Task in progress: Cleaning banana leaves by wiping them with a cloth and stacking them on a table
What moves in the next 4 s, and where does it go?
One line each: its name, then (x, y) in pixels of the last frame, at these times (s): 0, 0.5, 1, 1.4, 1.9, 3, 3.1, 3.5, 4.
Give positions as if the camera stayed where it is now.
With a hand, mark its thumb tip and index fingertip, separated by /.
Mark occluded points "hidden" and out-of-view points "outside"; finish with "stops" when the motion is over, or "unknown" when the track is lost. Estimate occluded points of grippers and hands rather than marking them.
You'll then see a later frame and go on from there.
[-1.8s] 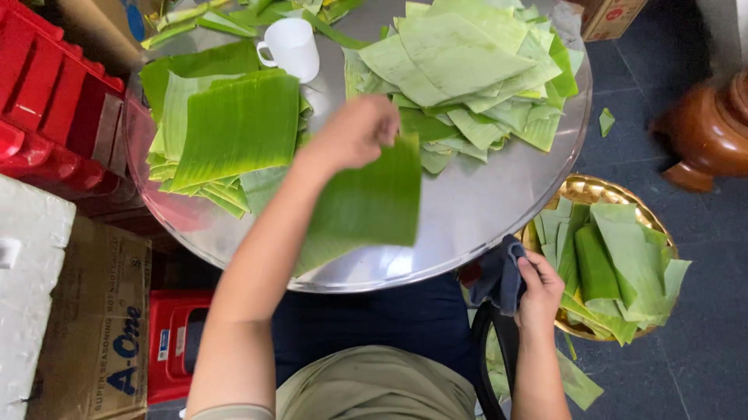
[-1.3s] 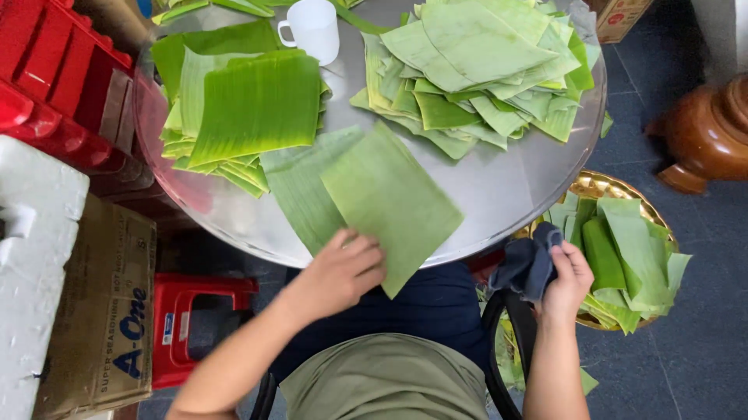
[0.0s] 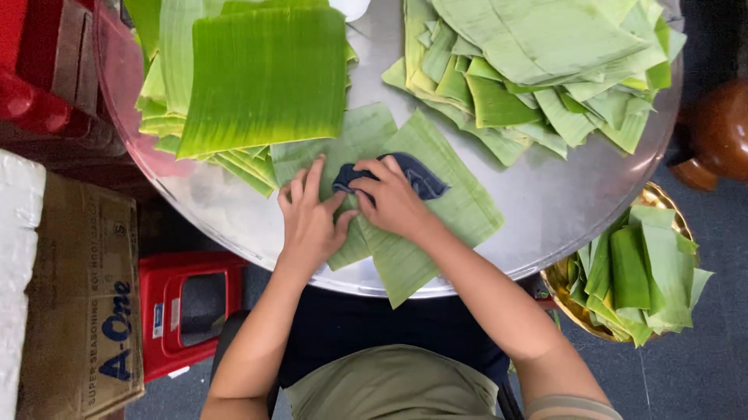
dark blue cloth: (400, 176) (398, 219) (423, 297) (374, 189) (372, 190) (433, 193) (444, 186) (478, 208) (474, 207)
left hand: (351, 216)/(344, 198) (359, 217)/(343, 197) (373, 243)/(341, 192) (366, 250)/(340, 201) (367, 253)/(341, 198) (365, 254)/(341, 193) (366, 252)/(340, 192) (362, 251)/(340, 193) (365, 246)/(346, 203)
right hand: (359, 194)/(353, 188) (381, 270)/(386, 267) (424, 305)/(425, 309) (361, 205)/(351, 183) (364, 196)/(341, 165) (424, 192)/(415, 175) (434, 189)/(428, 167) (461, 211)/(463, 187) (453, 220)/(442, 198)

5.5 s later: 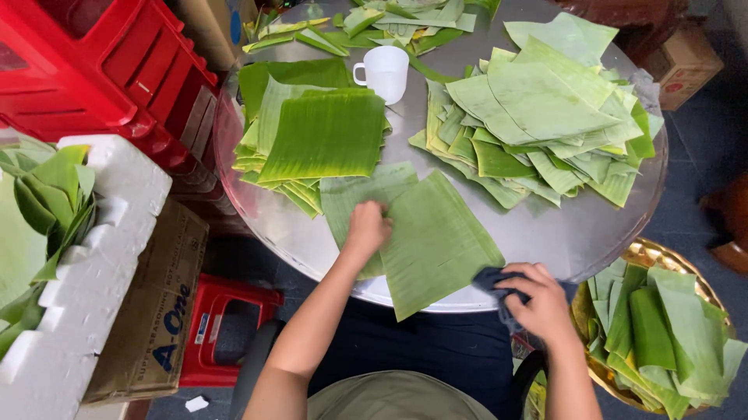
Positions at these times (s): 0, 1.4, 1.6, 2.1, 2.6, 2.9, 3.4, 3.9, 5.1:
cut banana leaf piece: (435, 243) (297, 123) stops
cut banana leaf piece: (356, 198) (382, 221) (383, 225) (402, 241) (409, 244) (399, 214) stops
dark blue cloth: (510, 292) (536, 276) (534, 277) (542, 277) (500, 255) (390, 206) (407, 213) (407, 207) (410, 247)
left hand: (389, 222)/(387, 213) (459, 257)/(452, 249) (450, 265)/(451, 265) (403, 317)/(395, 309) (384, 269)/(374, 234) (383, 259)/(374, 217) (383, 255)/(368, 211) (377, 238)/(371, 206) (381, 260)/(366, 212)
right hand: (510, 294)/(499, 288) (547, 285)/(535, 269) (547, 284)/(533, 270) (553, 281)/(544, 268) (511, 266)/(498, 244) (389, 221)/(378, 203) (390, 225)/(378, 216) (389, 218)/(377, 213) (422, 252)/(403, 236)

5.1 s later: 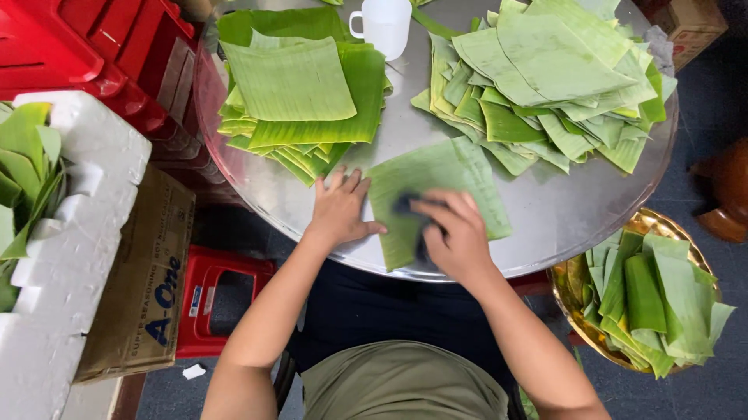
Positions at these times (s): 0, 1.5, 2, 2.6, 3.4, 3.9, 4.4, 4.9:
dark blue cloth: (418, 219) (413, 172) (465, 162) (440, 187) (399, 252) (506, 207) (458, 175) (415, 176)
left hand: (384, 232)/(367, 181) (371, 240)/(352, 187) (371, 240)/(353, 186) (373, 242)/(353, 186) (365, 241)/(351, 186) stops
right hand: (431, 224)/(411, 207) (393, 186)/(393, 175) (440, 165)/(446, 149) (415, 193)/(412, 188) (378, 266)/(374, 246) (493, 208)/(496, 192) (448, 178)/(444, 163) (403, 178)/(396, 170)

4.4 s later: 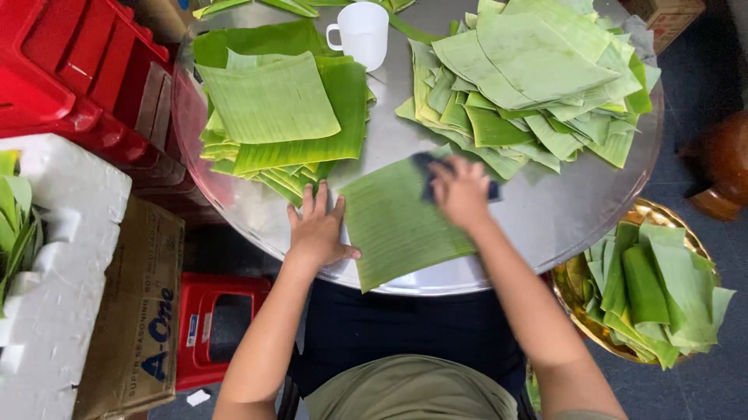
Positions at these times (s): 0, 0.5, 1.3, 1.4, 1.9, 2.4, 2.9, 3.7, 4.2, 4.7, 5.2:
dark blue cloth: (446, 180) (403, 185) (389, 222) (370, 266) (501, 228) (672, 298) (632, 268) (436, 174) (383, 243) (412, 255) (422, 243)
left hand: (360, 258)/(340, 201) (356, 258)/(340, 200) (355, 260)/(340, 199) (341, 249)/(340, 199) (351, 260)/(354, 222) (355, 273)/(363, 268) (327, 206)/(327, 203) (315, 225)/(326, 215) stops
right hand: (437, 183)/(431, 169) (391, 187)/(383, 179) (399, 228)/(397, 216) (351, 278)/(348, 259) (493, 234)/(496, 222) (745, 332)/(690, 265) (643, 274)/(650, 267) (414, 169)/(414, 149) (358, 274)/(343, 246) (403, 286)/(374, 263) (405, 261)/(378, 244)

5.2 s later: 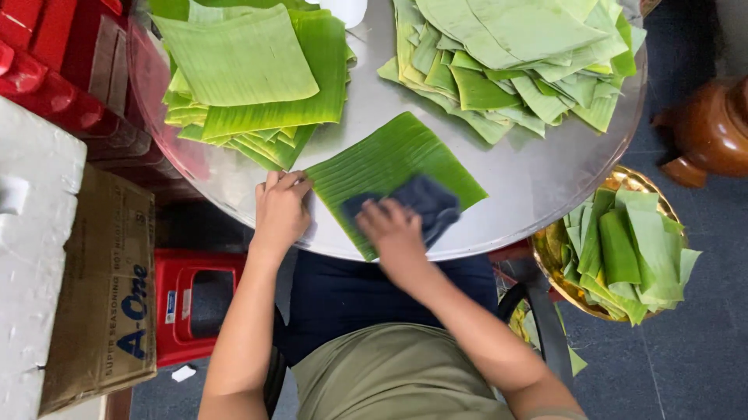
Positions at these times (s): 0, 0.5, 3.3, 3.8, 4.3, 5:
cut banana leaf piece: (393, 177) (390, 184) (261, 79) stops
dark blue cloth: (411, 212) (474, 200) hidden outside outside hidden
left hand: (300, 196)/(314, 188) (326, 199)/(314, 180) (303, 239)/(306, 242) (291, 224)/(261, 215) (453, 293)/(462, 274) (484, 323)/(490, 294)
right hand: (394, 232)/(366, 214) (444, 224)/(423, 199) unknown

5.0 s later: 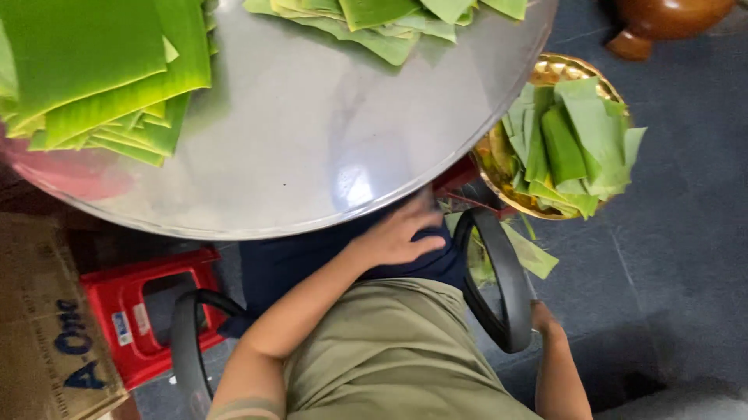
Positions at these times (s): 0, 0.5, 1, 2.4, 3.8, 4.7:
dark blue cloth: hidden hidden hidden (366, 230) (322, 143) (316, 110)
left hand: (442, 255)/(444, 224) (404, 229)/(406, 196) (380, 219)/(355, 187) (321, 243)/(320, 238) (297, 220)/(321, 209) (300, 190)/(298, 178)
right hand: (537, 318)/(533, 311) (545, 322)/(544, 311) (542, 294)/(529, 279) (376, 222)/(372, 213) (402, 167)/(389, 164) (316, 155)/(315, 150)

